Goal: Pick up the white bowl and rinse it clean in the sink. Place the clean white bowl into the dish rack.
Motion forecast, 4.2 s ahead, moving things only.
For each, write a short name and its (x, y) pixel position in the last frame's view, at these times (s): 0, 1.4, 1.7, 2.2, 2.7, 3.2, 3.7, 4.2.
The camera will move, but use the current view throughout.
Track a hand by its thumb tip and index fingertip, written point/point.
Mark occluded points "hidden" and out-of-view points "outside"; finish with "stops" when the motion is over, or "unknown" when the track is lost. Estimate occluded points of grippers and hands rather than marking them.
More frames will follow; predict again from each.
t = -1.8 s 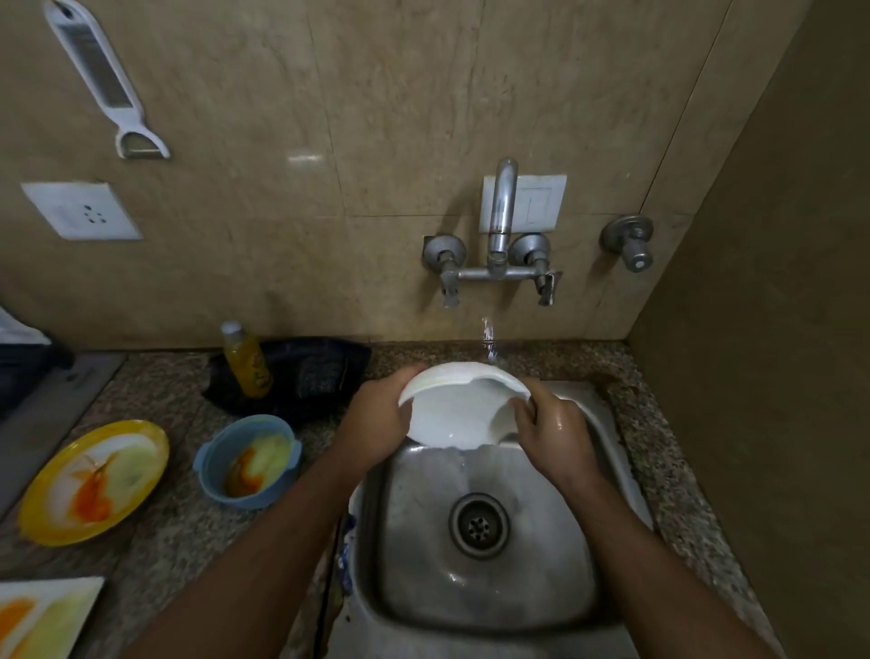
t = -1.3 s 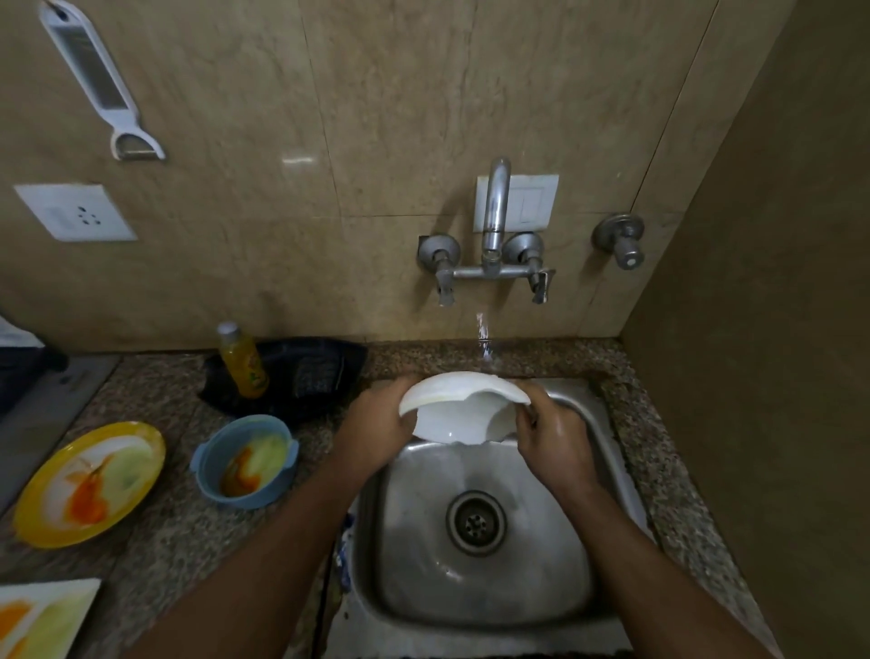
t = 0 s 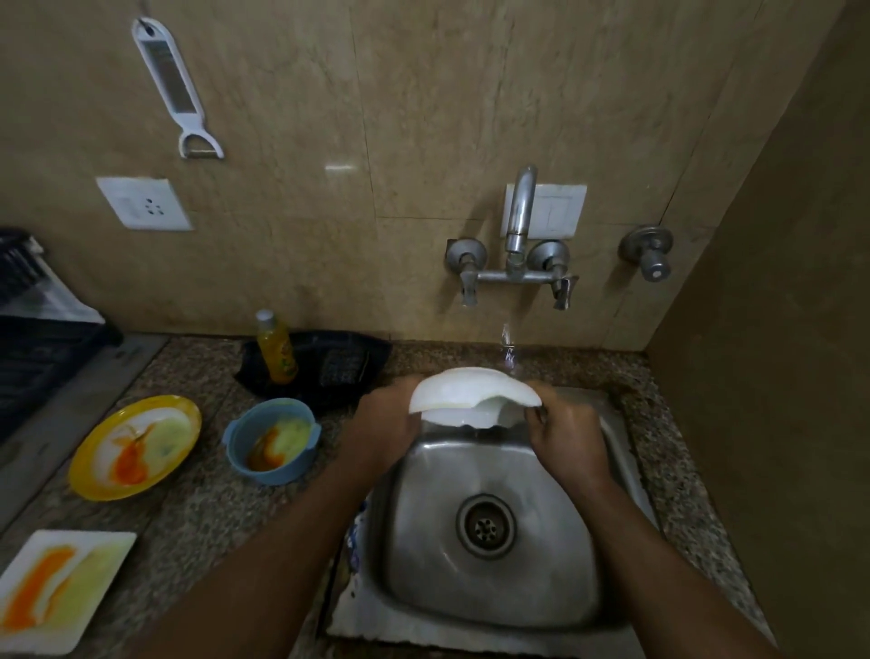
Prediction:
white bowl: (474, 397) (13, 379) outside (29, 371) (22, 393) outside outside outside
left hand: (432, 403)/(427, 376) outside outside outside outside outside outside (186, 451)/(189, 433)
right hand: (534, 406)/(524, 377) (51, 360)/(61, 355) (21, 347)/(36, 345) (22, 342)/(53, 343) outside/(53, 348) outside/(14, 342) (16, 381)/(32, 386) (265, 407)/(265, 408)

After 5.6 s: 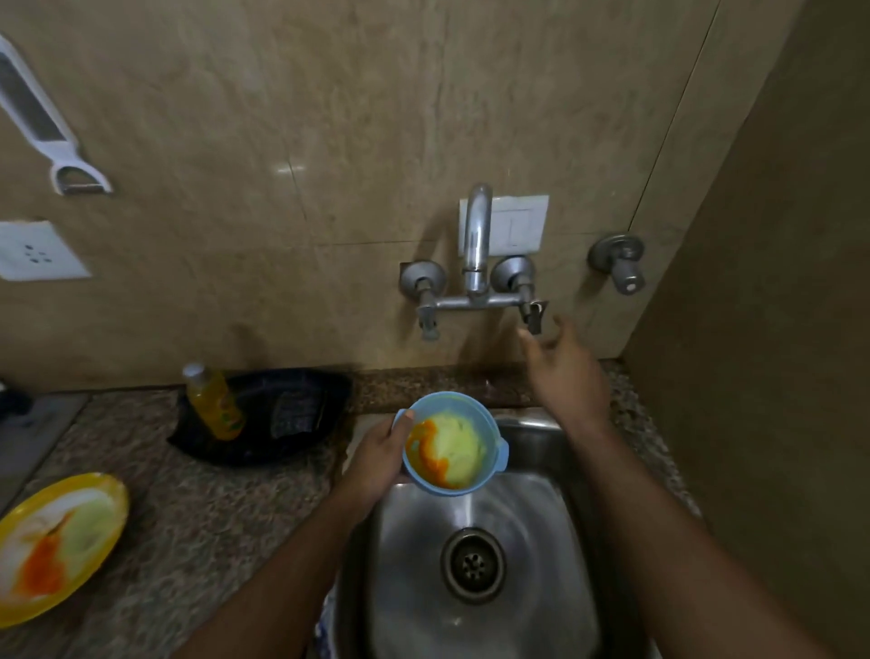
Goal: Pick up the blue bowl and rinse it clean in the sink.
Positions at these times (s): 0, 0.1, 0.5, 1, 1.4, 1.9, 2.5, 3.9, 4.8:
blue plastic bowl: (450, 443) (451, 439) (449, 433) (456, 434) (471, 417) (480, 415) (463, 421) (473, 418) (456, 425)
left hand: (411, 413)/(425, 426) (414, 407)/(429, 422) (408, 402)/(426, 411) (417, 400)/(433, 408) (446, 383)/(460, 398) (459, 389)/(475, 387) (459, 432)/(460, 389) (463, 372)/(471, 393) (486, 374)/(455, 401)
right hand: (525, 328)/(552, 321) (526, 312)/(541, 319) (536, 303)/(527, 324) (532, 305)/(517, 335) (467, 440)/(462, 408) (457, 460)/(440, 425) (503, 436)/(493, 425) (496, 433)/(481, 412) (482, 488)/(466, 456)

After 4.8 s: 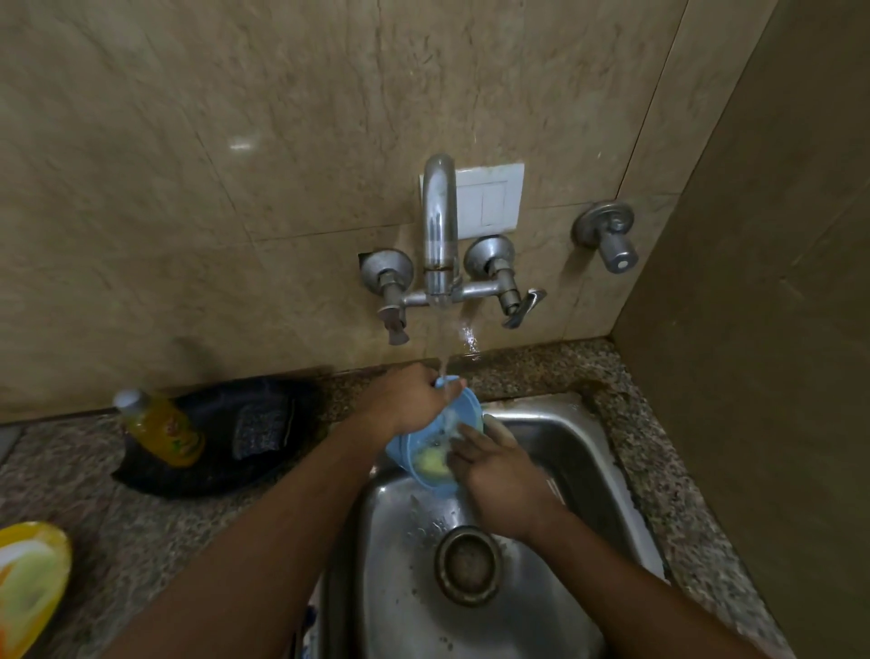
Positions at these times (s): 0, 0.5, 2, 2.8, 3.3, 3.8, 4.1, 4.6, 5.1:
blue plastic bowl: (436, 435) (448, 429) (452, 413) (449, 418) (428, 463) (460, 422) (479, 407) (452, 410) (456, 422)
left hand: (466, 375)/(433, 409) (458, 457)/(445, 401) (433, 410)/(437, 372) (446, 379)/(442, 370) (434, 418)/(423, 432) (427, 386)/(439, 392) (444, 372)/(457, 388) (427, 373)/(437, 372) (435, 386)/(445, 398)
right hand: (471, 498)/(451, 463) (420, 473)/(419, 474) (465, 436)/(449, 408) (466, 487)/(441, 450) (426, 496)/(425, 471) (441, 485)/(421, 456) (439, 425)/(432, 396) (463, 489)/(438, 448) (450, 462)/(446, 425)

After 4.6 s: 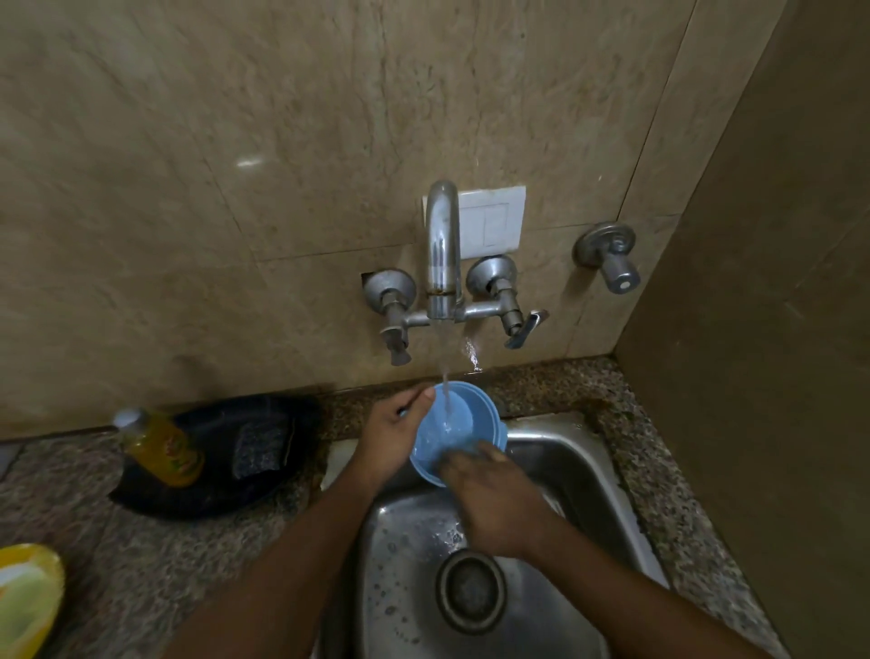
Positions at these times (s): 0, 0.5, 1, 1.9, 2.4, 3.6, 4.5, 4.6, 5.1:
blue plastic bowl: (454, 431) (459, 443) (468, 445) (477, 441) (463, 443) (463, 438) (441, 436) (451, 423) (477, 414)
left hand: (429, 393)/(439, 392) (437, 405)/(447, 418) (441, 408)/(453, 421) (446, 401)/(460, 414) (442, 399)/(452, 414) (446, 396)/(451, 390) (413, 403)/(411, 396) (422, 387)/(429, 384) (461, 391)/(450, 382)
right hand: (465, 512)/(439, 469) (452, 484)/(448, 445) (413, 508)/(425, 461) (464, 501)/(439, 438) (462, 509)/(421, 453) (464, 510)/(468, 478) (417, 503)/(415, 453) (412, 492)/(409, 440) (457, 469)/(447, 447)

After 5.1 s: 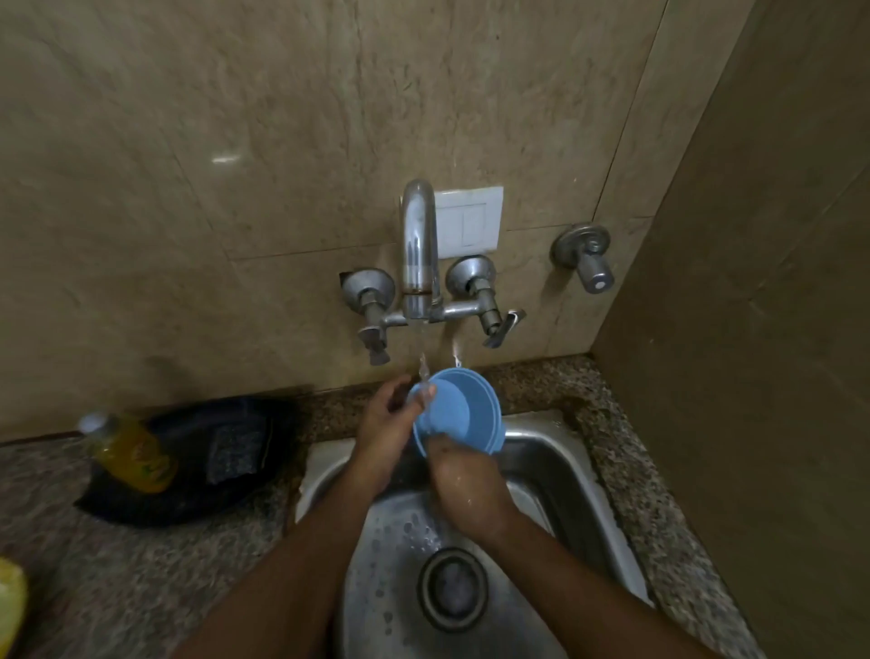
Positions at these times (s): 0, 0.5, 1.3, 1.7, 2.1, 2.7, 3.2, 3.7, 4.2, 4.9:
blue plastic bowl: (457, 413) (436, 426) (431, 456) (426, 431) (430, 448) (421, 461) (421, 479) (431, 453) (451, 471) (439, 466)
left hand: (441, 390)/(430, 382) (419, 395)/(424, 386) (433, 411)/(426, 426) (416, 414)/(395, 394) (427, 409)/(426, 403) (426, 412)/(419, 430) (411, 417)/(414, 446) (406, 405)/(415, 409) (410, 447)/(429, 427) (424, 444)/(439, 436)
right hand: (437, 469)/(428, 446) (414, 505)/(394, 458) (453, 507)/(435, 494) (400, 496)/(389, 480) (430, 525)/(409, 489) (447, 540)/(426, 496) (451, 531)/(445, 510) (462, 469)/(458, 441) (472, 497)/(473, 439) (444, 517)/(462, 456)

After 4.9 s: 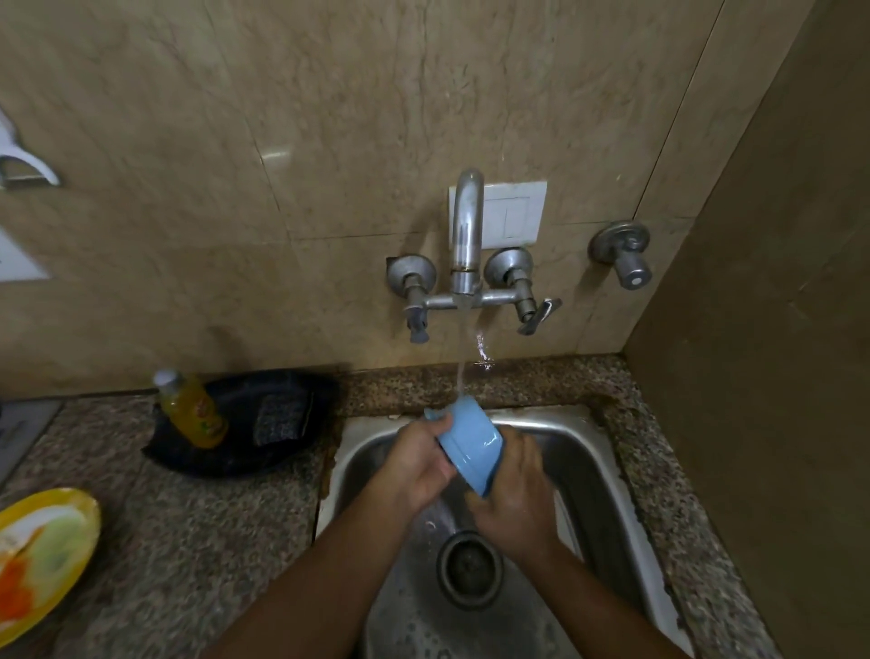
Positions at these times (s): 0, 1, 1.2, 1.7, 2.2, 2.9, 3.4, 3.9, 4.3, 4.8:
blue plastic bowl: (468, 443) (450, 426) (445, 423) (455, 434) (446, 385) (449, 408) (457, 440) (432, 412) (445, 433) (453, 447)
left hand: (455, 421)/(469, 417) (426, 366)/(431, 409) (415, 365)/(431, 405) (441, 356)/(443, 381) (398, 384)/(420, 408) (400, 387)/(424, 393) (456, 366)/(451, 404) (418, 378)/(433, 413) (404, 381)/(423, 412) (402, 396)/(425, 419)
right hand: (470, 491)/(490, 436) (471, 387)/(460, 379) (462, 383)/(449, 375) (454, 359)/(446, 387) (433, 420)/(420, 388) (497, 380)/(473, 383) (452, 373)/(447, 393) (446, 412)/(439, 387) (456, 384)/(443, 393) (473, 393)/(466, 403)

